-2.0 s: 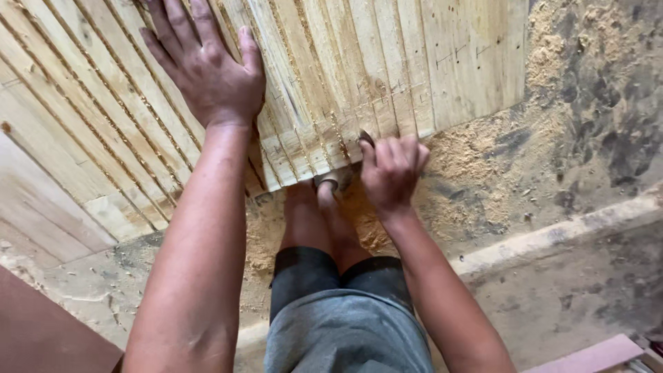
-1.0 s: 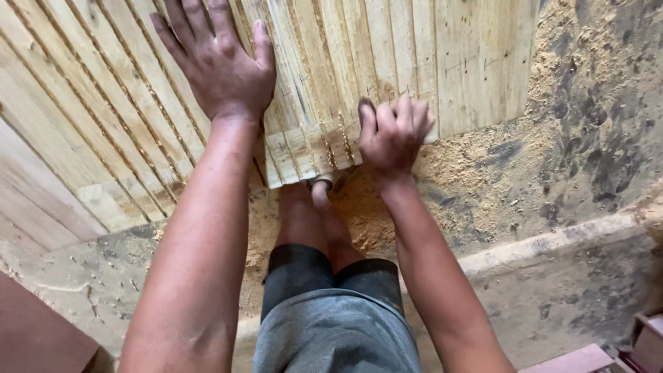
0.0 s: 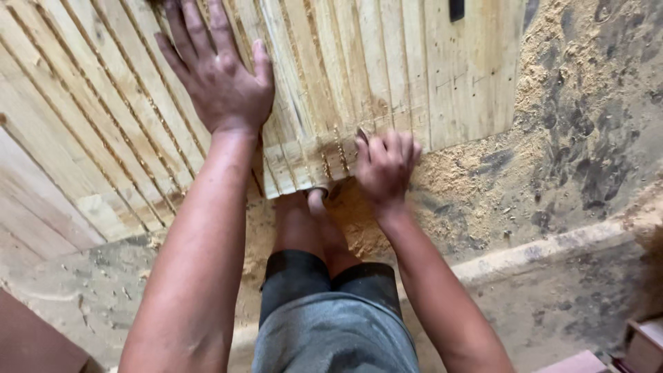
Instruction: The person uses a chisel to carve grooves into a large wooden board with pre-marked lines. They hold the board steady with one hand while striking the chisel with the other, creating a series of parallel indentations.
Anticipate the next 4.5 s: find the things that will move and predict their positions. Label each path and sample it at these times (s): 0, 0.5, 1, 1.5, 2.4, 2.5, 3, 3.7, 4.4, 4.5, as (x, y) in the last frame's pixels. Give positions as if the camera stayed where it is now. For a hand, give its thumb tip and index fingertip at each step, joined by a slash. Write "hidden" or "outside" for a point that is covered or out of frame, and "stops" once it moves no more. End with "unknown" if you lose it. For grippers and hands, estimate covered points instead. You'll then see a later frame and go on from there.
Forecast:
small folded piece of brown sandpaper: (362, 136) (359, 124) (357, 119) (355, 112) (348, 58) (347, 66) (354, 95) outside (322, 1) outside
left hand: (258, 36)/outside (257, 36)/outside (255, 33)/outside (256, 33)/outside (257, 34)/outside (257, 32)/outside (256, 29)/outside (254, 24)/outside (235, 25)/outside (231, 3)/outside
right hand: (357, 127)/(368, 140) (355, 120)/(364, 130) (350, 115)/(362, 128) (352, 118)/(363, 134) (349, 75)/(357, 95) (347, 77)/(357, 94) (348, 82)/(357, 96) outside outside outside

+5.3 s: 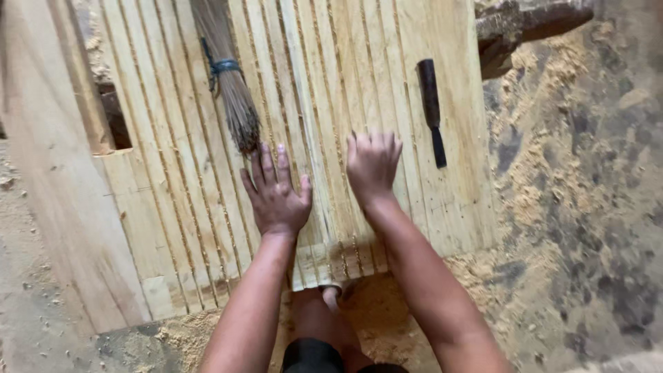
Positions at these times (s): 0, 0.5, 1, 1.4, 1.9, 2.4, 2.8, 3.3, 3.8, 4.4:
small folded piece of brown sandpaper: (352, 136) (361, 189) (370, 238) (370, 231) (379, 288) (358, 261) (355, 254) (354, 242) (352, 240) (339, 175)
right hand: (350, 129)/(354, 138) (359, 163)/(363, 167) (368, 241)/(377, 253) (367, 237)/(375, 246) (379, 289)/(382, 300) (357, 265)/(365, 274) (355, 261)/(362, 271) (354, 250)/(363, 260) (347, 237)/(357, 247) (337, 179)/(341, 186)

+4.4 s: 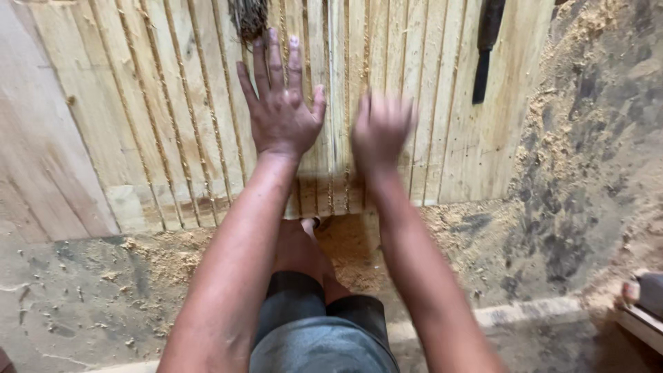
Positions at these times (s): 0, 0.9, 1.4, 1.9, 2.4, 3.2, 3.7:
small folded piece of brown sandpaper: (368, 93) (370, 88) (375, 117) (376, 46) outside (378, 122) (376, 77)
right hand: (366, 97)/(365, 108) (370, 67)/(370, 78) (374, 111)/(375, 108) (376, 42)/(375, 52) outside (377, 106)/(377, 114) (379, 86)/(376, 102)

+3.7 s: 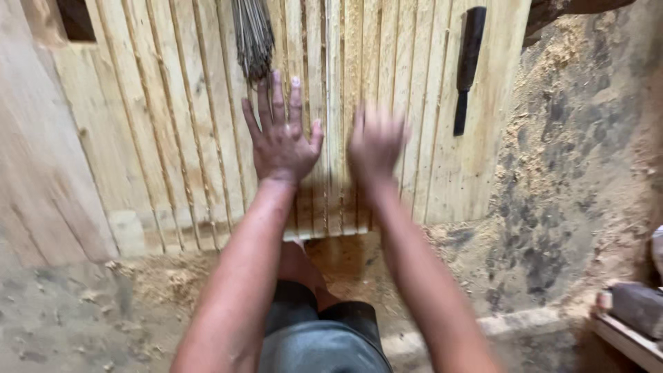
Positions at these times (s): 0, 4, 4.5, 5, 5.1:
dark-handled chisel: (467, 70) (423, 199) (411, 170) (422, 276) (413, 285)
right hand: (364, 114)/(363, 128) (424, 213)/(394, 213) (428, 172)/(418, 155) (448, 296)/(432, 271) (449, 309)/(420, 286)

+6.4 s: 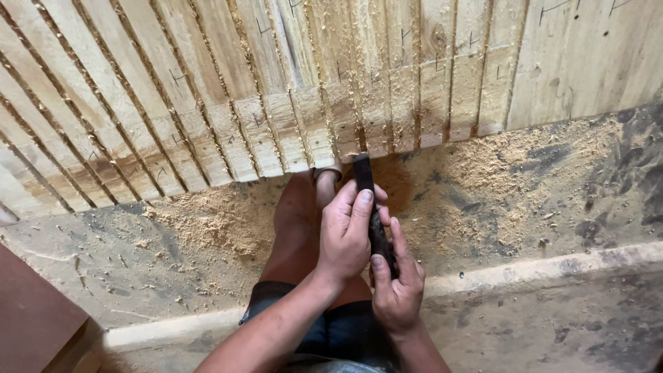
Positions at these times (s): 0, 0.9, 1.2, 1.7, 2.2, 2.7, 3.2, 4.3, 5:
dark-handled chisel: (373, 216) (368, 208) (369, 206) (368, 196) (371, 203) (372, 203) (370, 193) (372, 172) (364, 180)
left hand: (369, 194)/(384, 200) (361, 185)/(377, 191) (365, 194)/(380, 198) (371, 199)/(384, 206) (375, 209)/(386, 216) (375, 204)/(385, 211) (372, 193)/(385, 205) (372, 171)/(384, 191) (362, 181)/(383, 190)
right hand: (377, 257)/(394, 220) (373, 245)/(389, 209) (374, 241)/(394, 205) (375, 237)/(388, 211) (379, 250)/(391, 223) (377, 241)/(390, 214) (376, 231)/(387, 203) (375, 210)/(387, 181) (372, 225)/(382, 196)

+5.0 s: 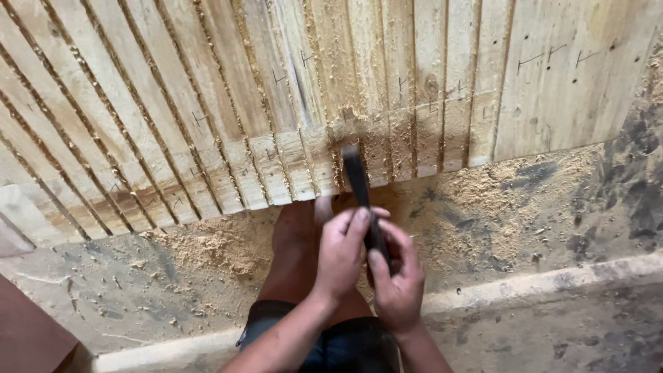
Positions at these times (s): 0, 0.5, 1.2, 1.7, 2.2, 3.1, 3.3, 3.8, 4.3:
dark-handled chisel: (366, 207) (371, 234) (374, 226) (376, 226) (372, 212) (373, 213) (369, 199) (369, 203) (365, 193)
left hand: (364, 210)/(384, 217) (375, 227)/(389, 231) (373, 222)/(391, 227) (374, 216)/(394, 224) (372, 208)/(392, 218) (371, 206)/(390, 215) (365, 205)/(388, 211) (361, 212)/(382, 212) (353, 213)/(366, 232)
right hand: (373, 249)/(382, 222) (382, 268)/(382, 242) (381, 261)/(387, 236) (384, 254)/(390, 229) (380, 251)/(385, 227) (382, 247)/(384, 222) (379, 242)/(381, 218) (375, 240)/(381, 213) (368, 227)/(376, 201)

